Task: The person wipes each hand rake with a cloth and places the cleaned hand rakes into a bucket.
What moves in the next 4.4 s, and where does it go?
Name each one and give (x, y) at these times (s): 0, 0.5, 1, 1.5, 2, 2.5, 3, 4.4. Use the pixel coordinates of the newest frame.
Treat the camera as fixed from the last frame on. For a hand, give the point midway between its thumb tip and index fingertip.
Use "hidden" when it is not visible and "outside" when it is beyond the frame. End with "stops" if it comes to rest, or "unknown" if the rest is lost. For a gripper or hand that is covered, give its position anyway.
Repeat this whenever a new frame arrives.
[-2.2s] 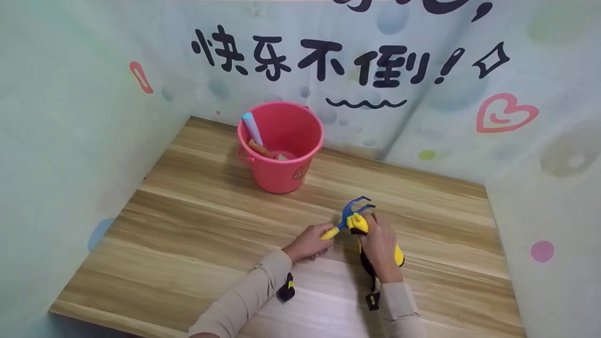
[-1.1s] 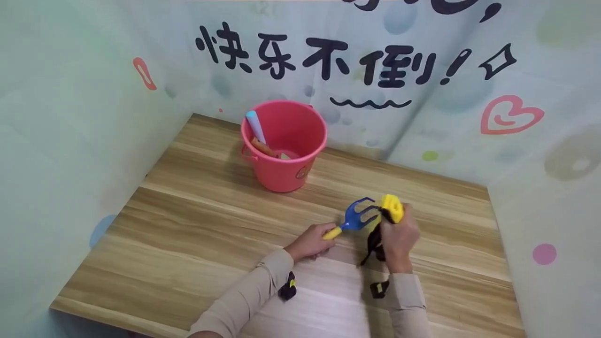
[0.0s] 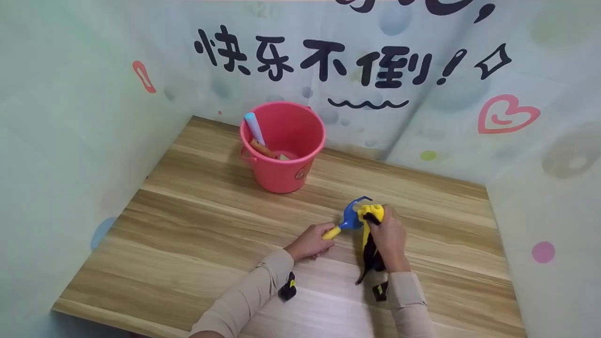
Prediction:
yellow and black cloth: (371, 235) (383, 230) (364, 240) (367, 246) (378, 241) (367, 241) (361, 240) (375, 233)
right hand: (371, 208) (388, 205) (362, 213) (367, 220) (383, 214) (368, 215) (363, 211) (380, 208)

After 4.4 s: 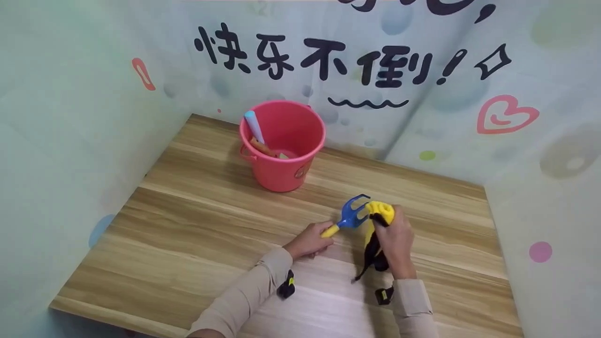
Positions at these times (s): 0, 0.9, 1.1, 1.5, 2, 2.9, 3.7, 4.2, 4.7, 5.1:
blue hand rake with yellow handle: (349, 219) (341, 223) (343, 221) (348, 220) (349, 218) (355, 226) (357, 227) (357, 229) (355, 222) (353, 219)
yellow and black cloth: (375, 232) (355, 228) (359, 225) (367, 217) (392, 209) (355, 245) (388, 235) (392, 228) (404, 225) (399, 248)
right hand: (380, 207) (357, 204) (361, 201) (365, 198) (397, 191) (362, 213) (383, 204) (384, 198) (416, 199) (411, 226)

